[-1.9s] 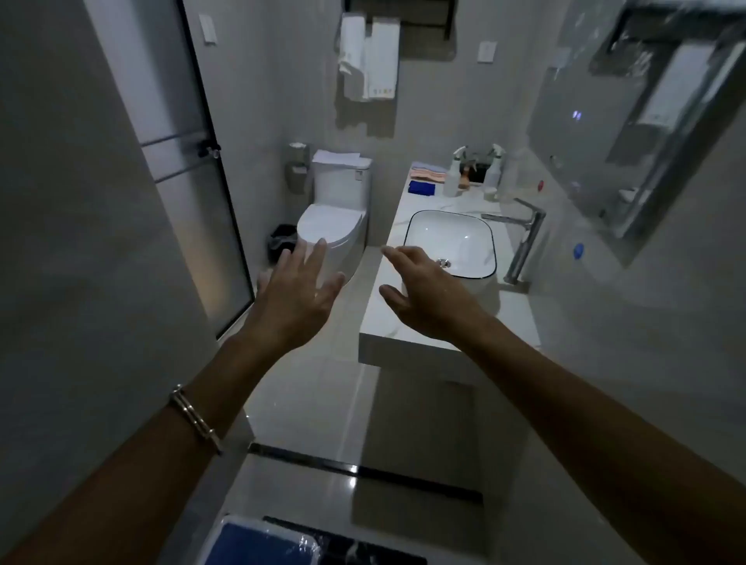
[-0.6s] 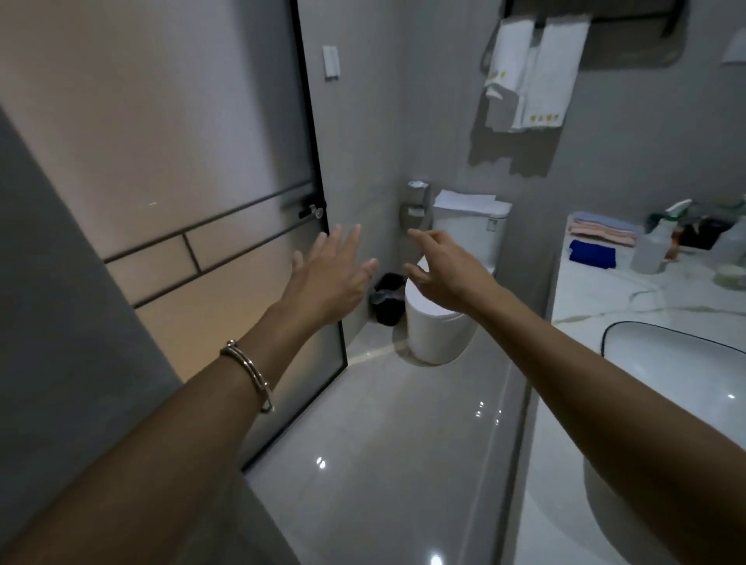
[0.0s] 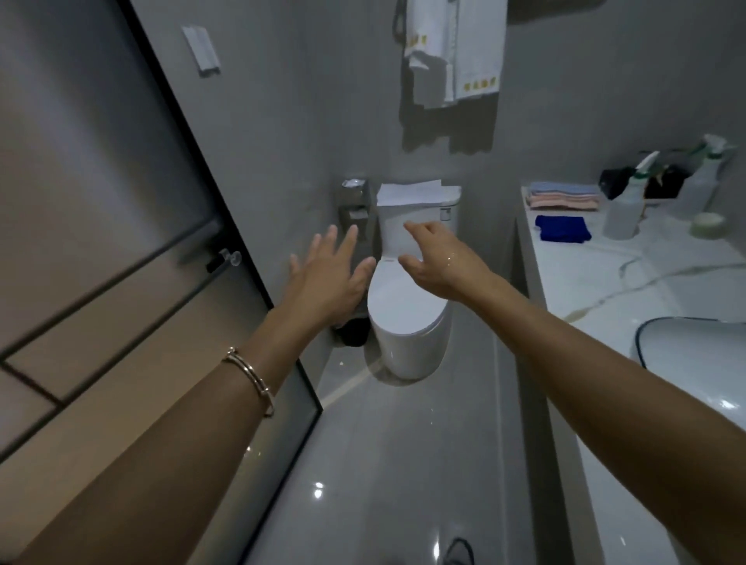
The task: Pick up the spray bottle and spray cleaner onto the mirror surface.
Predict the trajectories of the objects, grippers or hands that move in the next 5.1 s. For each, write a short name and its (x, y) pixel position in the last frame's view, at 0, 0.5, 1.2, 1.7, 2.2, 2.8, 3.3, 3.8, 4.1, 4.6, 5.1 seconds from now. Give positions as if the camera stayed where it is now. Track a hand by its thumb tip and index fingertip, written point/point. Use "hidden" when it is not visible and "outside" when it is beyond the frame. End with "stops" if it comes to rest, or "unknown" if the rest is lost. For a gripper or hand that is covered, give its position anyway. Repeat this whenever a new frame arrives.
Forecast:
translucent white spray bottle with green nozzle: (626, 206) (626, 206) (626, 206) (626, 206) (626, 206) (626, 206) (621, 197) (614, 128) (664, 120) outside outside
left hand: (369, 257)/(351, 222) (375, 186)/(364, 169) (511, 157)/(516, 141) (700, 147)/(716, 128) outside (593, 174)/(598, 165) (587, 170)/(593, 157) (593, 143)/(606, 120) (643, 112)/(668, 97) outside outside
right hand: (399, 253)/(404, 216) (391, 194)/(395, 173) (517, 167)/(534, 149) (707, 163)/(740, 148) outside (615, 185)/(638, 183) (616, 160)/(624, 167) (603, 90)/(614, 97) (660, 57)/(667, 66) outside outside

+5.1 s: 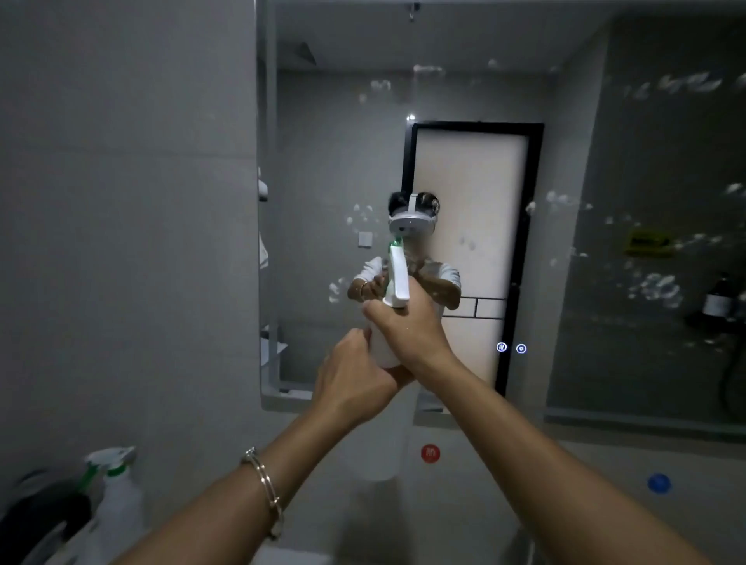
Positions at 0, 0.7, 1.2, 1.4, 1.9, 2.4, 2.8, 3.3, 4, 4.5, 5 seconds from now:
translucent white spray bottle with green nozzle: (382, 382) (318, 261) (323, 250) (323, 253) (322, 256) (359, 262) (398, 271) (503, 283) (638, 289) (710, 297) outside
left hand: (417, 364)/(388, 341) (348, 216)/(316, 204) (349, 193)/(315, 196) (350, 196)/(315, 202) (347, 199)/(314, 203) (392, 207)/(360, 211) (429, 220)/(401, 226) (567, 231)/(516, 233) (719, 230)/(670, 235) outside/(727, 239) outside
right hand: (363, 303)/(370, 290) (284, 152)/(299, 161) (286, 129)/(304, 136) (285, 132)/(304, 152) (282, 134)/(303, 157) (337, 149)/(352, 167) (379, 159)/(397, 175) (508, 163)/(520, 181) (679, 156)/(674, 177) outside outside

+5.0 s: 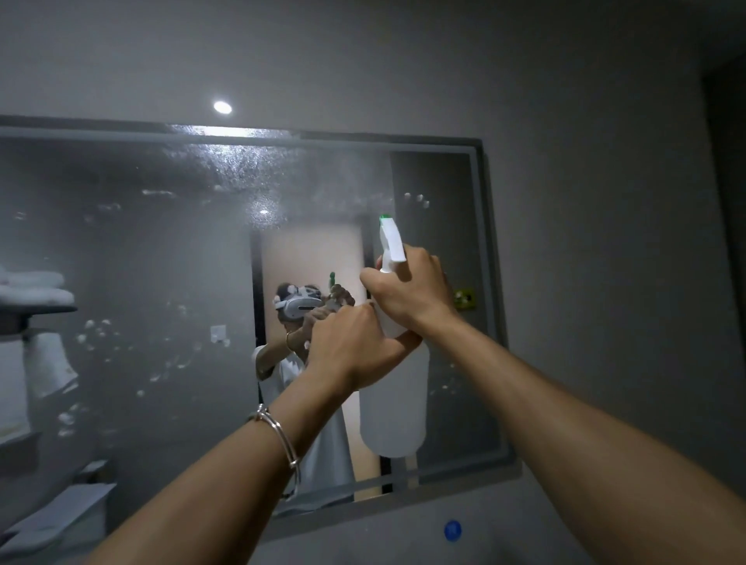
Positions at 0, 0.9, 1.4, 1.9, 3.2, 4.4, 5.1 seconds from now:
translucent white spray bottle with green nozzle: (394, 365) (453, 354) (495, 356) (523, 359) (525, 442) (427, 437) (262, 462)
left hand: (424, 320)/(382, 329) (485, 314)/(447, 316) (528, 320)/(492, 316) (558, 320)/(523, 329) (555, 396)/(522, 407) (367, 358)/(359, 336) (197, 376)/(194, 357)
right hand: (367, 274)/(379, 287) (434, 267)/(441, 276) (478, 271)/(482, 279) (503, 271)/(510, 279) (498, 347)/(505, 356) (386, 350)/(398, 361) (237, 369)/(252, 379)

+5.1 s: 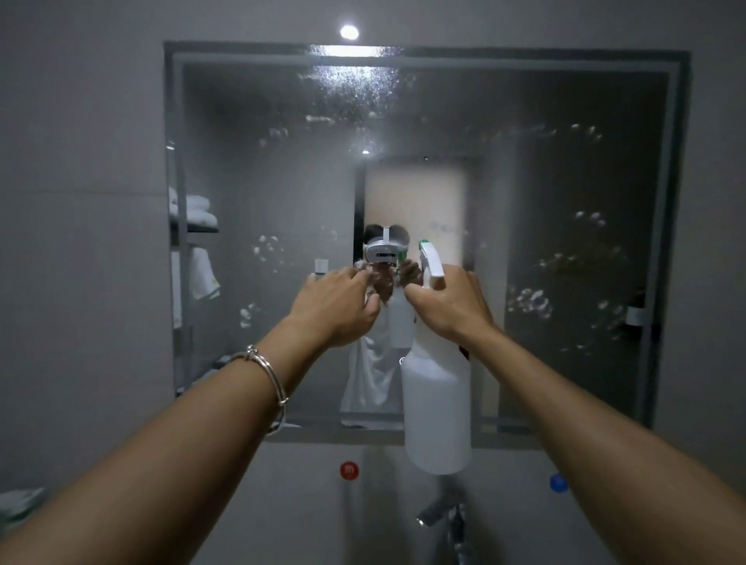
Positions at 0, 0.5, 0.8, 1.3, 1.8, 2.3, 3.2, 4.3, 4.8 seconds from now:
translucent white spray bottle with green nozzle: (436, 376) (343, 375) (288, 379) (208, 386) (179, 412) (200, 433) (297, 442) (464, 462) (541, 469)
left hand: (379, 292)/(368, 275) (294, 292)/(284, 272) (237, 296)/(229, 271) (156, 299)/(150, 281) (126, 306)/(122, 291) (146, 318)/(144, 303) (223, 330)/(217, 314) (384, 340)/(374, 328) (458, 338)/(445, 326)
right hand: (415, 290)/(429, 301) (321, 287)/(336, 301) (252, 298)/(268, 307) (176, 302)/(192, 315) (149, 324)/(167, 335) (176, 347)/(190, 354) (262, 358)/(279, 360) (417, 370)/(436, 377) (500, 376)/(511, 381)

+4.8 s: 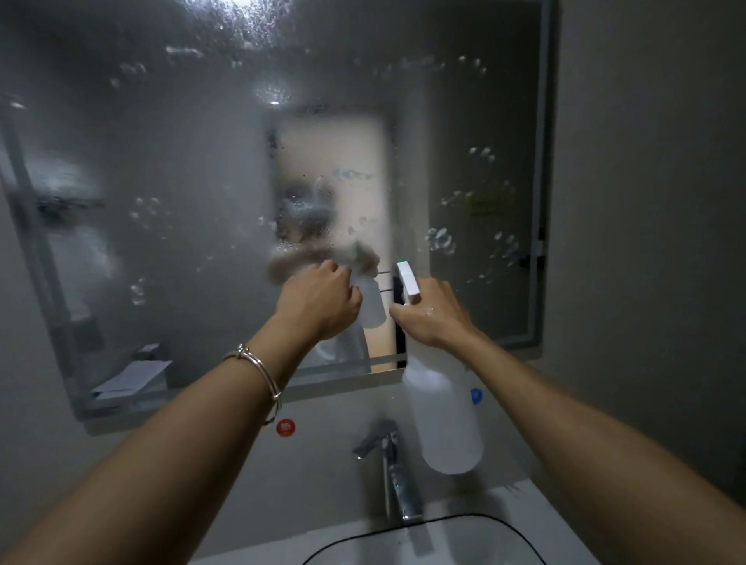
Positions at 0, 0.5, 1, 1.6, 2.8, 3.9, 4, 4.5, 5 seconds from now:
translucent white spray bottle with green nozzle: (437, 383) (516, 382) (570, 381) (642, 420) (612, 467) (451, 489) (431, 495) (347, 507) (257, 523)
left hand: (356, 279)/(345, 270) (440, 276)/(424, 267) (488, 288)/(469, 277) (546, 311)/(526, 296) (514, 350)/(495, 342) (360, 370)/(348, 364) (344, 372)/(336, 361) (253, 390)/(250, 373) (142, 418)/(142, 393)
right hand: (398, 309)/(408, 312) (476, 305)/(492, 310) (532, 306)/(543, 310) (597, 340)/(613, 345) (563, 391)/(578, 394) (404, 409)/(417, 411) (387, 414)/(398, 416) (307, 425)/(323, 425) (216, 442)/(236, 440)

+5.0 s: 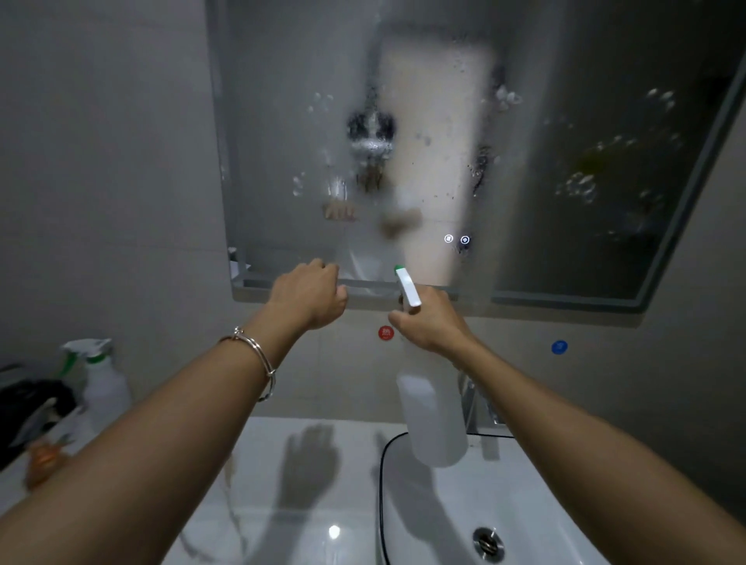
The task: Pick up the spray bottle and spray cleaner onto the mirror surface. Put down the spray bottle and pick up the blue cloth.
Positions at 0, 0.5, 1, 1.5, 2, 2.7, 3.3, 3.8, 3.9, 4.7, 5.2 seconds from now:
translucent white spray bottle with green nozzle: (428, 381) (368, 397) (336, 417) (308, 410) (338, 362) (546, 361) (574, 414) (377, 434) (336, 437) (90, 446) (68, 453)
left hand: (344, 282)/(334, 265) (283, 294)/(273, 278) (257, 300)/(247, 285) (227, 299)/(215, 288) (257, 276)/(245, 267) (475, 276)/(460, 270) (573, 403)/(549, 372) (388, 418)/(365, 406) (344, 420)/(325, 414) (90, 458)/(82, 448) (58, 464)/(52, 469)
right hand: (397, 314)/(412, 317) (333, 324)/(347, 328) (298, 341)/(316, 345) (271, 341)/(284, 340) (315, 293)/(331, 296) (540, 296)/(547, 298) (550, 358)/(554, 354) (354, 387)/(357, 378) (312, 393)/(315, 384) (53, 435)/(65, 414) (32, 446)/(53, 438)

